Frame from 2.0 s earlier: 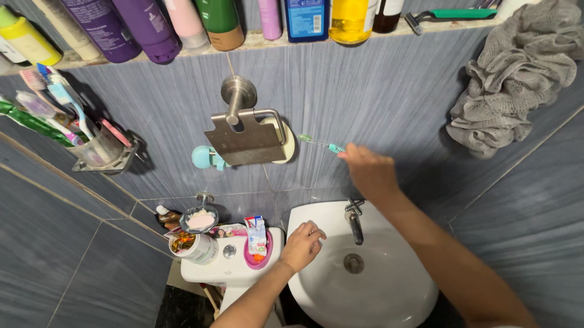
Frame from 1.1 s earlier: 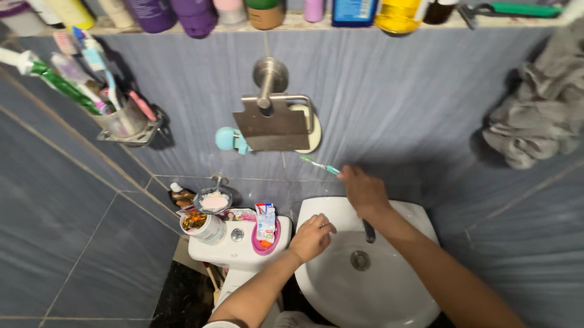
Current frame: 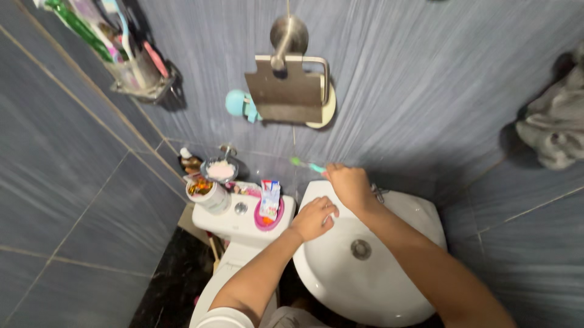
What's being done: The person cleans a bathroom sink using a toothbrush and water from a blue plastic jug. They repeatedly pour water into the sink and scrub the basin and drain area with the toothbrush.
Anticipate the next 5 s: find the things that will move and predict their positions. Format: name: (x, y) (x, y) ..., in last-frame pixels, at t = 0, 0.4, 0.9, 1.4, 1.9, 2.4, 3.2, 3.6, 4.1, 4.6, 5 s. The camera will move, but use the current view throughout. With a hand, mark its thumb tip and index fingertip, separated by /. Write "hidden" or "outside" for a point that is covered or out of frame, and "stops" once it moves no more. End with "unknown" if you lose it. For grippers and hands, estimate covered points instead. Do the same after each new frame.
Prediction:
teal toothbrush with green bristles: (317, 169) (323, 174) (358, 164) (457, 150) (455, 138) (424, 175) (402, 153) (441, 143) (437, 101) (396, 155) (383, 187)
right hand: (325, 174)/(336, 174) (327, 177)/(338, 179) (372, 169)/(376, 173) (439, 166)/(432, 171) (449, 155)/(438, 159) (417, 187)/(409, 190) (413, 166)/(411, 167) (443, 160)/(440, 164) (438, 122)/(437, 128) (406, 170)/(412, 180) (398, 194)/(406, 201)

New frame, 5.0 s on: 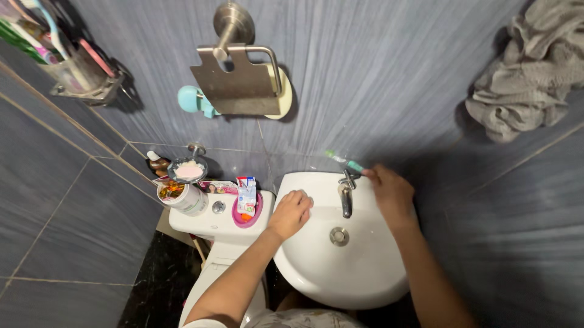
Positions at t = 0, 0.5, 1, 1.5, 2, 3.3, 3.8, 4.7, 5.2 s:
teal toothbrush with green bristles: (355, 166) (376, 217) (358, 241) (349, 250) (344, 240) (349, 250) (351, 251) (349, 247) (344, 248)
right hand: (369, 170)/(379, 176) (394, 226)/(395, 234) (362, 248)/(368, 248) (355, 257)/(360, 257) (354, 252)/(358, 252) (355, 256)/(360, 256) (355, 258)/(360, 256) (357, 254)/(358, 254) (359, 257)/(356, 252)

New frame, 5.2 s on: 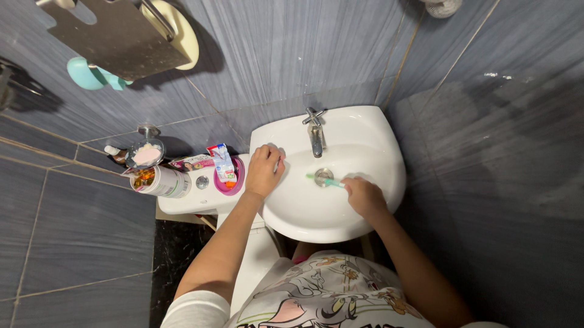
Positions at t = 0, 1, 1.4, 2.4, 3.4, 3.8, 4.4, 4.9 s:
teal toothbrush with green bristles: (331, 182) (358, 244) outside outside outside outside outside (362, 270)
left hand: (281, 163)/(279, 158) (330, 224)/(339, 229) outside outside outside outside outside/(409, 327) (387, 248)/(390, 234)
right hand: (348, 187)/(344, 183) (356, 275)/(361, 266) outside outside outside outside outside outside

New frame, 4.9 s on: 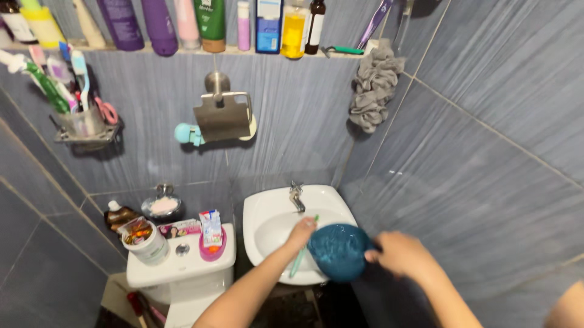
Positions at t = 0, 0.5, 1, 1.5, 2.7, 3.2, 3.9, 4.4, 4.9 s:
teal toothbrush with green bristles: (303, 249) (277, 165) (276, 163) (267, 151) hidden (287, 181) (270, 177) (288, 223) (296, 232)
blue plastic jug with handle: (341, 251) (317, 120) (337, 154) (312, 107) (349, 154) (343, 153) (312, 137) (321, 151) (317, 156)
left hand: (316, 225)/(318, 221) (293, 136)/(295, 131) (291, 153)/(295, 147) (288, 126)/(291, 122) (308, 154)/(308, 155) (298, 170)/(303, 164) (282, 154)/(287, 144) (301, 200)/(301, 198) (316, 212)/(315, 213)
right hand: (366, 255)/(378, 255) (343, 114)/(355, 119) (354, 140)/(368, 145) (339, 98)/(355, 106) (361, 142)/(378, 147) (358, 147)/(375, 151) (327, 136)/(348, 143) (339, 181)/(338, 183) (312, 187)/(314, 174)

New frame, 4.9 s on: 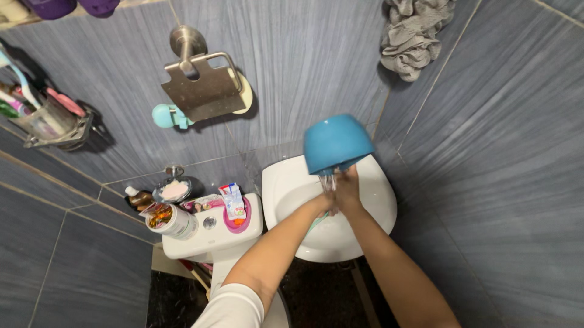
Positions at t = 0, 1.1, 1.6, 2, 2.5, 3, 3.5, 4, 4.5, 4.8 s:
teal toothbrush with green bristles: (320, 219) (359, 247) outside outside outside outside outside (348, 265) (334, 255) (330, 247)
blue plastic jug with handle: (337, 144) outside outside outside outside outside outside (424, 271) (387, 232) (382, 217)
left hand: (343, 195)/(343, 193) (362, 251)/(364, 242) outside outside outside outside (411, 322)/outside (367, 245)/(367, 234) (350, 234)/(352, 233) (355, 227)/(356, 229)
right hand: (335, 174)/(337, 156) outside outside outside outside outside outside (450, 322)/(447, 294) (407, 265)/(407, 243) (409, 253)/(400, 251)

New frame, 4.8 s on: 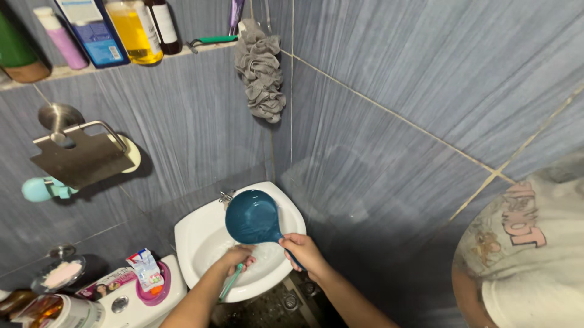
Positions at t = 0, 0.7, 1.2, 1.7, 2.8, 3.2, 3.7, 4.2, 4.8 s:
teal toothbrush with green bristles: (235, 274) (250, 258) (250, 245) (240, 253) (237, 276) (247, 278) (244, 288) (241, 283) (240, 280)
blue plastic jug with handle: (254, 218) (238, 162) (227, 169) (251, 202) hidden hidden hidden hidden hidden
left hand: (254, 247)/(257, 249) (258, 233)/(264, 234) (248, 215)/(253, 214) (244, 237)/(248, 246) (238, 256)/(244, 247) (247, 255)/(248, 244) (245, 265)/(242, 249) (241, 259)/(240, 246) (240, 257)/(238, 245)
right hand: (281, 241)/(277, 244) (240, 203)/(237, 194) (230, 202)/(228, 189) (282, 222)/(282, 210) outside (315, 293)/(309, 283) (269, 256)/(270, 253) stops

